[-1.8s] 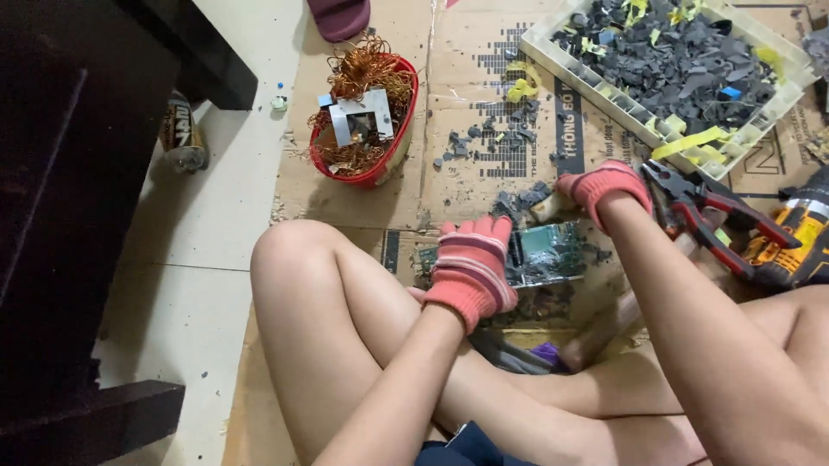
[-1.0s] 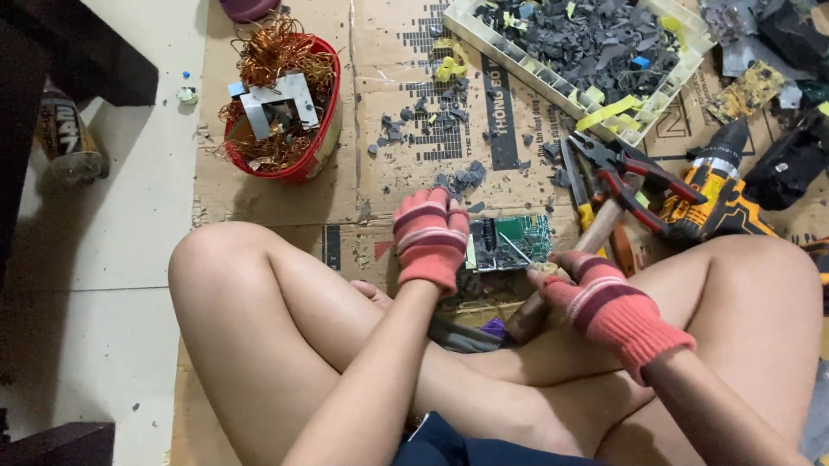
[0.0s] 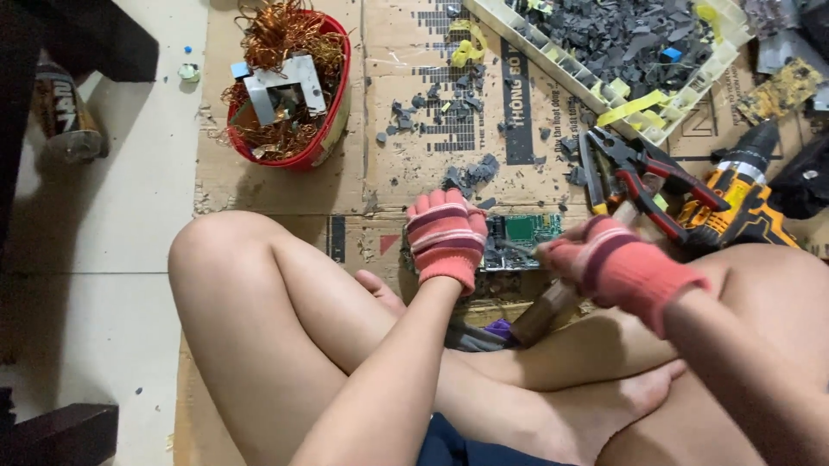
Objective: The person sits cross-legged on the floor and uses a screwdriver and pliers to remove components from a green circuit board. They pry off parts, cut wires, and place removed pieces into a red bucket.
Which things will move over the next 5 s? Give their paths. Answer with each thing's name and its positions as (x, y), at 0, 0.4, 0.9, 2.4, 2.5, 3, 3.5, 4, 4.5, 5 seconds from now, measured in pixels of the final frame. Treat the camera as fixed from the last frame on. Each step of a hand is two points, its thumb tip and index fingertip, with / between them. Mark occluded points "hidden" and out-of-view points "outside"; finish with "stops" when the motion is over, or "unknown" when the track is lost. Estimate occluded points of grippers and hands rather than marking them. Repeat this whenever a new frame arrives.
green circuit board: (490, 242) (499, 243) (502, 233) (481, 214) (482, 211) (491, 210) (497, 209) (503, 210) (489, 205) (477, 206)
screwdriver with cream handle: (544, 252) (539, 260) (575, 233) hidden hidden (511, 212) (512, 234) (550, 206) (586, 222) hidden
left hand: (475, 212)/(457, 206) (500, 245)/(475, 213) (505, 263)/(483, 210) (503, 238)/(464, 217) (503, 241)/(464, 217) (473, 217)/(466, 219) (497, 227)/(466, 192) (521, 238)/(475, 185) (532, 210)/(468, 187) (496, 189)/(464, 176)
right hand: (548, 259)/(548, 270) (542, 267)/(559, 280) (574, 259)/(582, 226) (505, 241)/(526, 233) (504, 231)/(525, 222) (484, 237)/(511, 232) (509, 237)/(514, 246) (547, 237)/(540, 200) (582, 248)/(587, 215) (487, 177)/(481, 169)

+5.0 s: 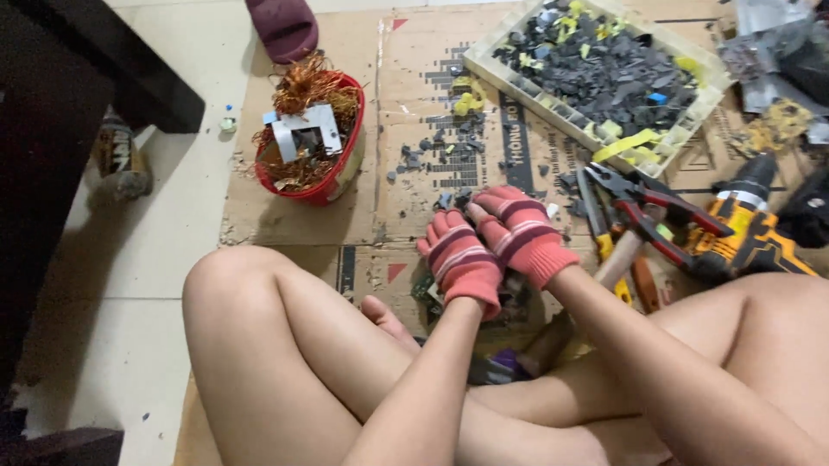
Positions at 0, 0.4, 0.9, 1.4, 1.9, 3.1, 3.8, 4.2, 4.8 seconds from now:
green circuit board: (469, 246) (462, 250) (476, 242) (470, 238) (476, 249) (481, 255) (494, 252) (494, 253) (493, 240)
left hand: (488, 231)/(457, 219) (477, 238)/(462, 221) (494, 246)/(479, 225) (490, 244)/(486, 236) (493, 256)/(470, 233) (507, 276)/(467, 228) (507, 275)/(466, 228) (490, 256)/(467, 229) (489, 250)/(469, 219)
right hand: (474, 216)/(470, 210) (467, 208)/(470, 214) (496, 184)/(483, 210) (497, 188)/(485, 209) (475, 208)/(488, 220) (495, 213)/(512, 226) (507, 211)/(530, 277) (491, 232)/(507, 279) (515, 225)/(514, 247)

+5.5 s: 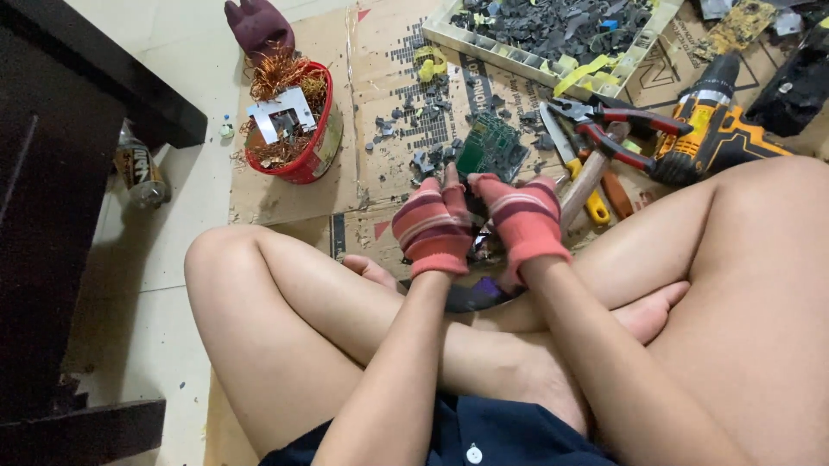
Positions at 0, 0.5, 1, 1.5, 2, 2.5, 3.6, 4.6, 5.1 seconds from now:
green circuit board: (477, 179) (462, 170) (463, 178) (470, 182) (465, 172) (457, 158) (455, 159) (461, 162) (470, 156)
screwdriver with cream handle: (549, 199) (533, 209) stops
left hand: (454, 167)/(447, 204) (452, 180)/(447, 206) (443, 170)/(444, 198) (463, 166)/(440, 174) (484, 234)/(462, 192) (485, 226)/(442, 181) (486, 226)/(444, 177) (443, 175)/(469, 200) (484, 203)/(463, 186)
right hand: (478, 179)/(511, 187) (455, 152)/(495, 171) (492, 142)/(500, 170) (512, 150)/(509, 172) (500, 153)/(495, 166) (479, 156)/(482, 180) (486, 143)/(494, 167) (478, 147)/(488, 167) (507, 147)/(514, 164)

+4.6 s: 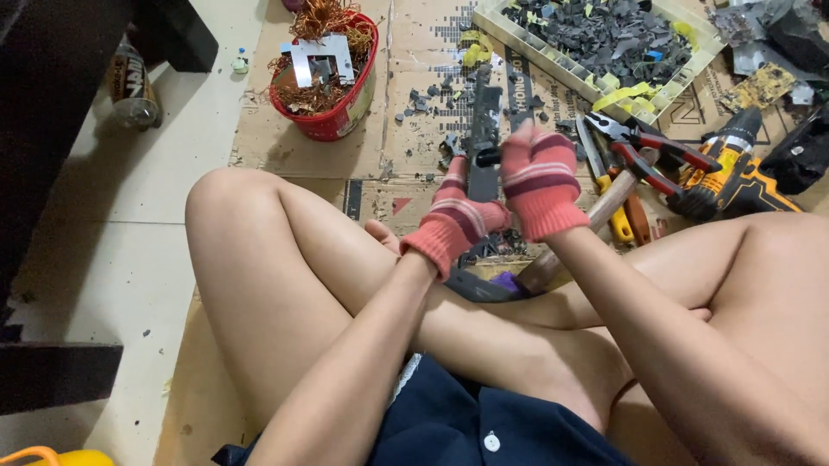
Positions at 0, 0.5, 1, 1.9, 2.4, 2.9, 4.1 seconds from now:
green circuit board: (483, 142) (493, 138) (501, 141) (503, 147) (474, 146) (471, 146) (434, 138)
black cylindrical capacitor: (488, 158) (505, 157) (515, 158) (511, 159) (503, 156) (495, 154) (458, 142)
left hand: (461, 151)/(475, 183) (496, 189)/(472, 168) (514, 211)/(480, 167) (495, 188)/(495, 167) (503, 202)/(454, 164) (490, 195)/(452, 178) (463, 173)/(453, 181)
right hand: (513, 129)/(511, 153) (537, 138)/(536, 157) (533, 121)/(513, 140) (534, 107)/(510, 133) (497, 147)/(502, 166) (630, 162)/(640, 181) (582, 172)/(607, 184)

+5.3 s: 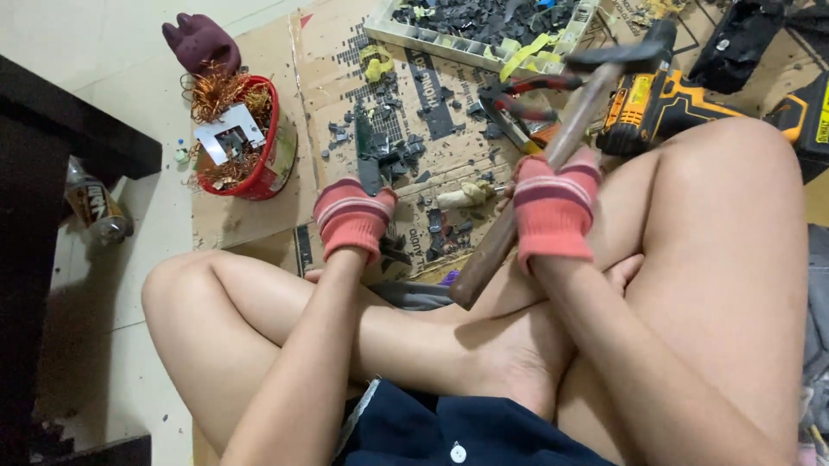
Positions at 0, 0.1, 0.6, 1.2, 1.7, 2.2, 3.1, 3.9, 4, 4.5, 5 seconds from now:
green circuit board: (368, 168) (359, 165) (343, 182) (363, 176) (366, 169) (362, 175) (354, 174) (330, 193) (332, 202) stops
hammer with wooden handle: (551, 162) (562, 142) (408, 147) (393, 208) (393, 216) (424, 229) hidden (511, 195) (536, 195) (537, 216) (545, 226)
black cylindrical capacitor: hidden hidden (360, 167) hidden hidden hidden (371, 169) (435, 236) (435, 236) (435, 224) (427, 236)
left hand: (403, 206)/(392, 209) (395, 206)/(383, 209) (381, 201)/(369, 205) (379, 197)/(366, 201) (378, 190)/(363, 196) (369, 192)/(351, 196) (362, 188)/(339, 188) (365, 192)/(320, 176) (387, 206)/(360, 182) (434, 233)/(431, 217) (426, 246)/(425, 242)
right hand: (533, 152)/(548, 140) (525, 141)/(544, 123) (445, 170)/(455, 154) (430, 217)/(422, 171) (431, 207)/(435, 208) (452, 225)/(446, 208) unknown

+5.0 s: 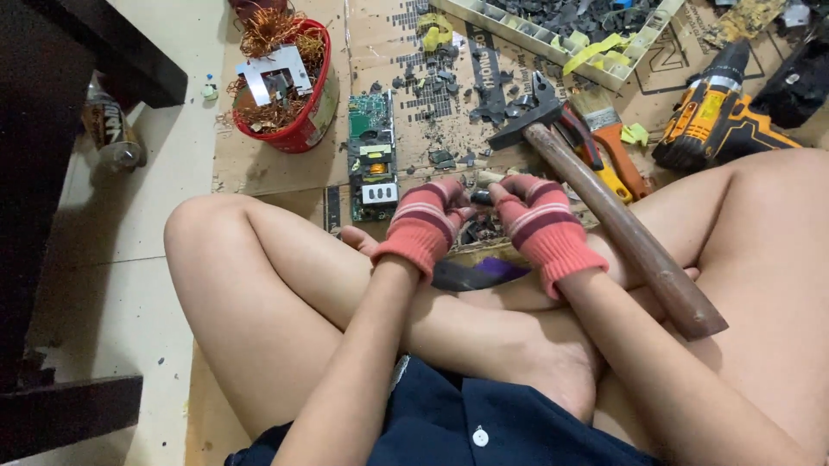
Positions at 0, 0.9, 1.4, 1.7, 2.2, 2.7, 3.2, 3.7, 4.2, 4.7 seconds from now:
black cylindrical capacitor: (479, 197) (497, 189) (494, 188) (496, 186) (497, 182) (497, 180) (494, 179) (489, 176) (288, 108) (293, 100)
left hand: (469, 210)/(466, 206) (492, 205)/(490, 192) (488, 204)/(490, 194) (492, 203)/(495, 193) (490, 199)/(491, 190) (492, 200)/(488, 185) (492, 199)/(487, 187) (485, 193)/(483, 176) (286, 121)/(279, 115) (298, 122)/(288, 118)
right hand: (498, 197)/(490, 202) (501, 194)/(512, 180) (502, 201)/(511, 180) (500, 198)/(512, 180) (508, 194)/(508, 191) (507, 192)/(497, 190) (506, 191)/(495, 193) (509, 190)/(502, 192) (517, 201)/(507, 201) (511, 197)/(502, 201)

